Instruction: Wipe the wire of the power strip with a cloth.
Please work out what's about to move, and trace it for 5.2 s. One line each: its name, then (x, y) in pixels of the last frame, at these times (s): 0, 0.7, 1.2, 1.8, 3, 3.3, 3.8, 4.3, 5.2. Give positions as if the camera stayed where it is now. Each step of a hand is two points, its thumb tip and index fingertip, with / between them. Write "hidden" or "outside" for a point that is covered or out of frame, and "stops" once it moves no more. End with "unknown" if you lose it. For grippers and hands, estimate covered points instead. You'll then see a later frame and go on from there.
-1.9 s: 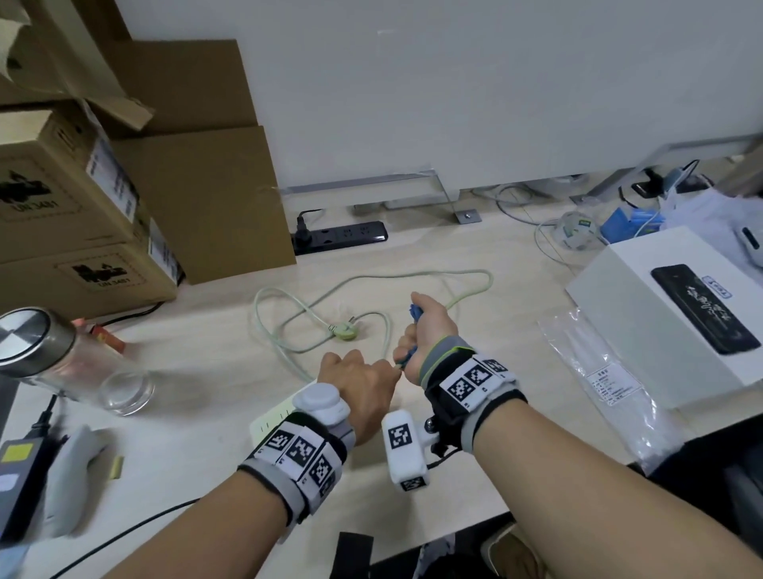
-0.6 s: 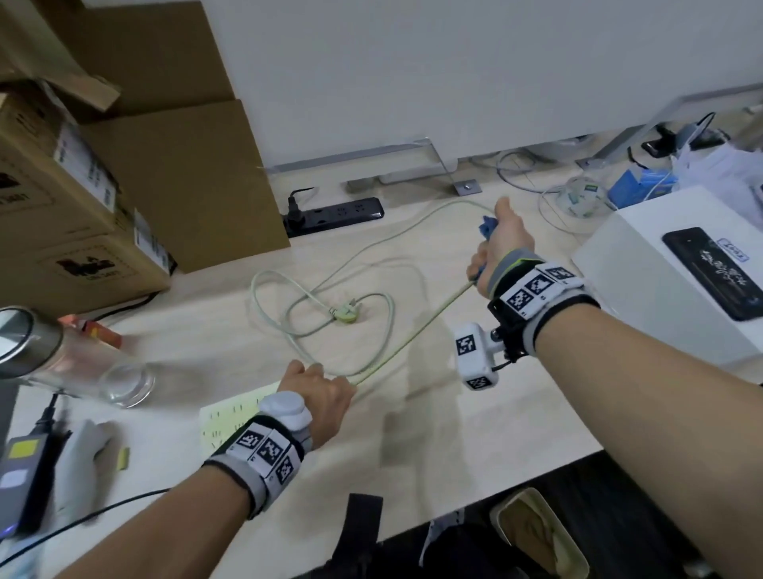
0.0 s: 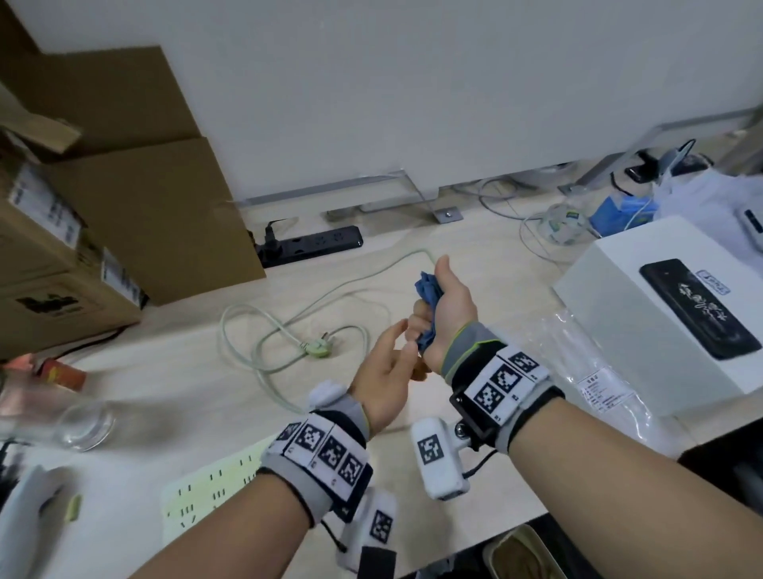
pale green power strip with cord: (227, 484) (309, 426) (257, 449) (274, 467) (237, 508) (226, 499) (298, 469) (207, 510) (233, 508)
blue cloth: (427, 301) (449, 229) (466, 236) (390, 274) (371, 266) (404, 259) (381, 270) (423, 268) (413, 280)
left hand: (414, 341)/(417, 328) (325, 329)/(308, 365) (248, 350)/(266, 353) (313, 320)/(318, 345) (339, 291)/(322, 334) (293, 305)/(255, 341) (353, 311)/(347, 336) (286, 314)/(237, 341) (326, 320)/(276, 355)
right hand: (440, 258)/(424, 295) (467, 178)/(452, 216) (491, 190)/(472, 231) (418, 231)/(387, 253) (376, 213)/(376, 253) (408, 210)/(406, 242) (392, 219)/(388, 263) (431, 223)/(430, 257) (417, 234)/(421, 269)

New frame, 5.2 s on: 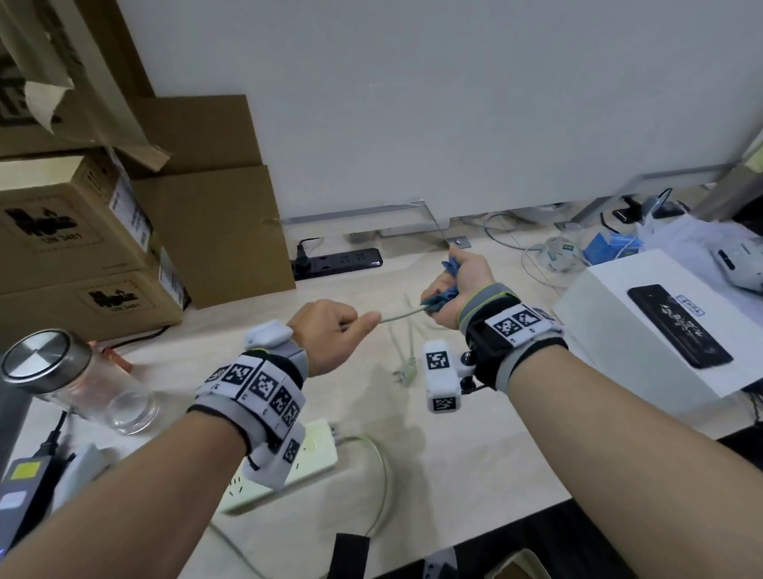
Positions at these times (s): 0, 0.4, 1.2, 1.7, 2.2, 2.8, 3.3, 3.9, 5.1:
pale green power strip with cord: (296, 463) (275, 465) (276, 470) (273, 459) (270, 477) (291, 455) (304, 447) (338, 441) (305, 458)
blue cloth: (445, 284) (472, 289) (411, 275) (463, 261) (418, 292) (430, 297) (423, 305) (401, 316) (439, 303)
left hand: (377, 311)/(334, 339) (306, 323)/(269, 348) (384, 296)/(385, 323) (334, 317)/(293, 342) (385, 308)/(368, 345) (353, 346)/(333, 379) (368, 349)/(345, 374) (388, 337)/(374, 373) (358, 293)/(376, 299)
right hand: (448, 248)/(453, 275) (482, 250)/(478, 276) (431, 237)/(416, 265) (471, 232)/(470, 250) (423, 256)/(425, 281) (435, 266)/(433, 289) (422, 272)/(424, 292) (390, 276)/(399, 303) (445, 283)/(444, 293)

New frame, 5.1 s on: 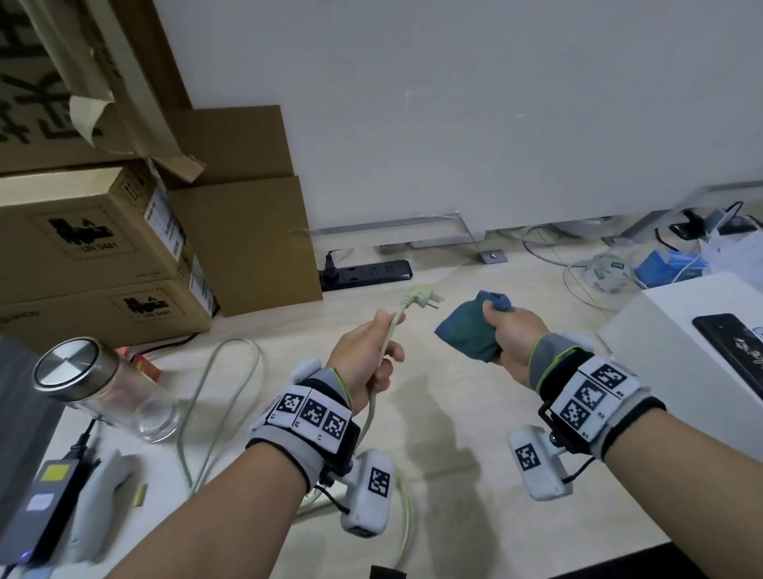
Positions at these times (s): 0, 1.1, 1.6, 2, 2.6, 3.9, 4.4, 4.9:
pale green power strip with cord: (322, 492) (324, 508) (317, 506) (310, 490) (315, 478) (347, 468) (336, 462) (315, 466)
blue cloth: (473, 326) (457, 305) (478, 294) (441, 311) (471, 249) (453, 255) (435, 264) (438, 248)
left hand: (386, 313)/(405, 320) (462, 331)/(458, 367) (456, 314)/(468, 348) (439, 305)/(429, 328) (434, 280)/(442, 309) (453, 270)/(446, 302) (431, 271)/(426, 291) (414, 265)/(405, 290)
right hand: (481, 304)/(479, 315) (462, 277)/(448, 284) (479, 264)/(464, 280) (443, 290)/(425, 292) (474, 228)/(455, 230) (462, 235)/(443, 254) (438, 239)/(421, 260) (428, 221)/(421, 247)

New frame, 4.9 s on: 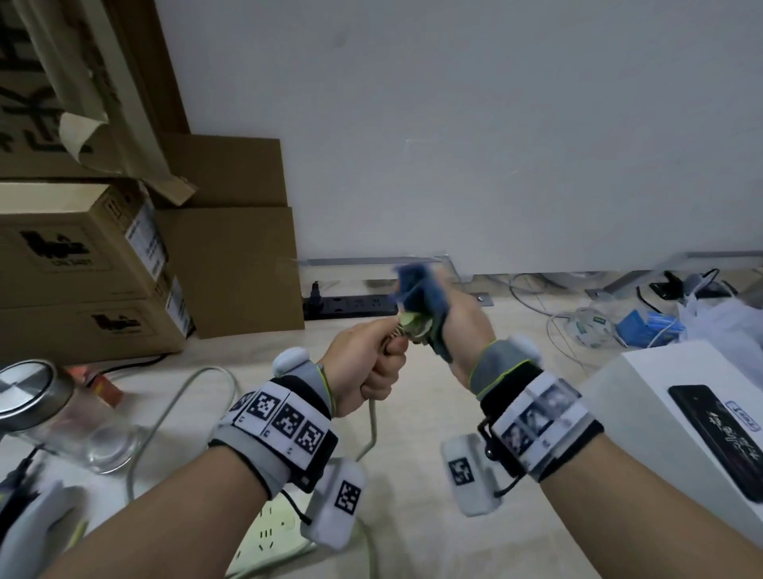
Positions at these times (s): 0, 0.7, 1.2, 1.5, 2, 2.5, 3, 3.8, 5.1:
pale green power strip with cord: (269, 536) (255, 535) (253, 546) (248, 550) (249, 544) (246, 545) (262, 550) (235, 545) (239, 514)
blue cloth: (423, 303) (404, 312) (401, 307) (393, 293) (437, 305) (415, 300) (420, 302) (404, 327) (382, 307)
left hand: (397, 319)/(385, 347) (388, 320)/(372, 344) (391, 314)/(379, 347) (400, 324)/(398, 347) (404, 341)/(392, 331) (415, 353)/(397, 350) (400, 336)/(393, 339) (391, 309)/(390, 361) (382, 332)/(402, 321)
right hand: (416, 275)/(406, 301) (402, 280)/(395, 299) (409, 291)/(393, 312) (399, 283)/(385, 280) (458, 272)/(420, 275) (430, 280)/(405, 305) (419, 302)/(410, 340) (399, 304)/(400, 284) (413, 284)/(424, 265)

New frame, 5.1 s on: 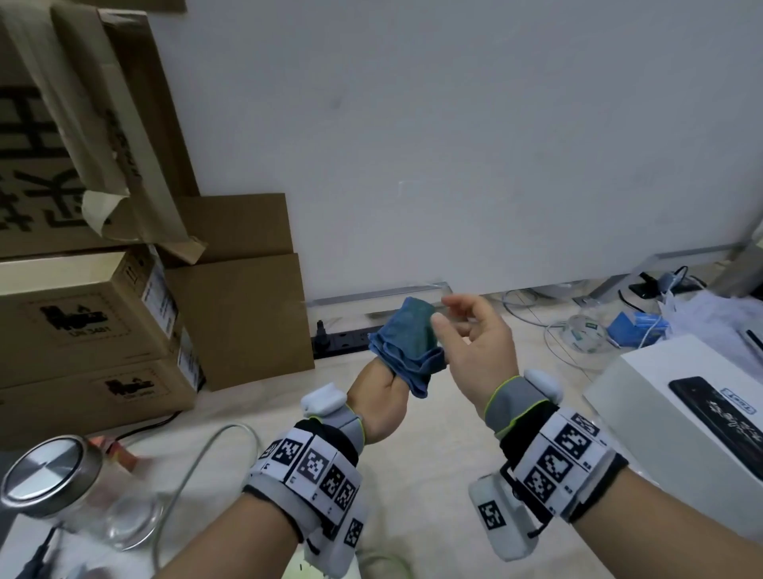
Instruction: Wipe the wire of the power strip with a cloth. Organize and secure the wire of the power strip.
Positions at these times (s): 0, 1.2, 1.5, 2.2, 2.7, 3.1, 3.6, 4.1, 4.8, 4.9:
pale green power strip with cord: (304, 567) outside outside outside outside outside (308, 565) (354, 547) (373, 540) (380, 538)
blue cloth: (408, 343) (450, 342) (432, 338) (438, 435) (339, 515) outside outside outside outside outside
left hand: (409, 366)/(423, 352) (424, 353)/(426, 381) (432, 361)/(427, 388) (418, 489)/(417, 465) (335, 526)/(319, 474) outside outside outside (384, 571)/(341, 495) outside/(355, 502)
right hand: (434, 318)/(442, 300) (449, 314)/(423, 313) (423, 323)/(419, 333) (435, 428)/(437, 442) (336, 505)/(344, 499) outside/(253, 547) outside/(294, 525) (370, 575)/(346, 507) (446, 479)/(427, 438) (471, 482)/(463, 439)

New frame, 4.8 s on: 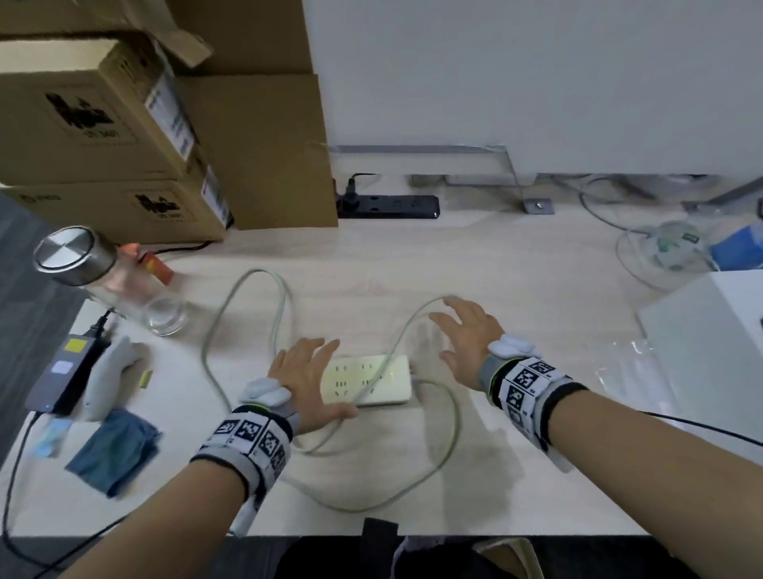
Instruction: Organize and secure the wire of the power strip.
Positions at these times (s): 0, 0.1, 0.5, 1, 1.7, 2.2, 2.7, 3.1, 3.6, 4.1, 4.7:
pale green power strip with cord: (355, 381) (364, 382) (404, 371) (435, 366) (432, 362) (589, 302) (545, 337) (539, 320) (597, 369) (574, 419) (549, 377)
left hand: (356, 405)/(334, 338) (364, 430)/(346, 348) (406, 399)/(379, 357) (371, 341)/(399, 316) (309, 290)/(297, 258) (452, 456)/(455, 410) (494, 351)/(501, 365) (507, 313)/(498, 334) (406, 347)/(400, 358) (431, 331)/(429, 312) (377, 301)/(374, 287)
right hand: (439, 351)/(432, 310) (466, 361)/(473, 322) (508, 362)/(521, 371) (501, 308)/(511, 309) (429, 383)/(422, 338) (571, 273)/(663, 261) (538, 358)/(572, 281) (539, 348)/(551, 300) (565, 349)/(623, 340) (527, 359)/(567, 332) (425, 308)/(419, 304)

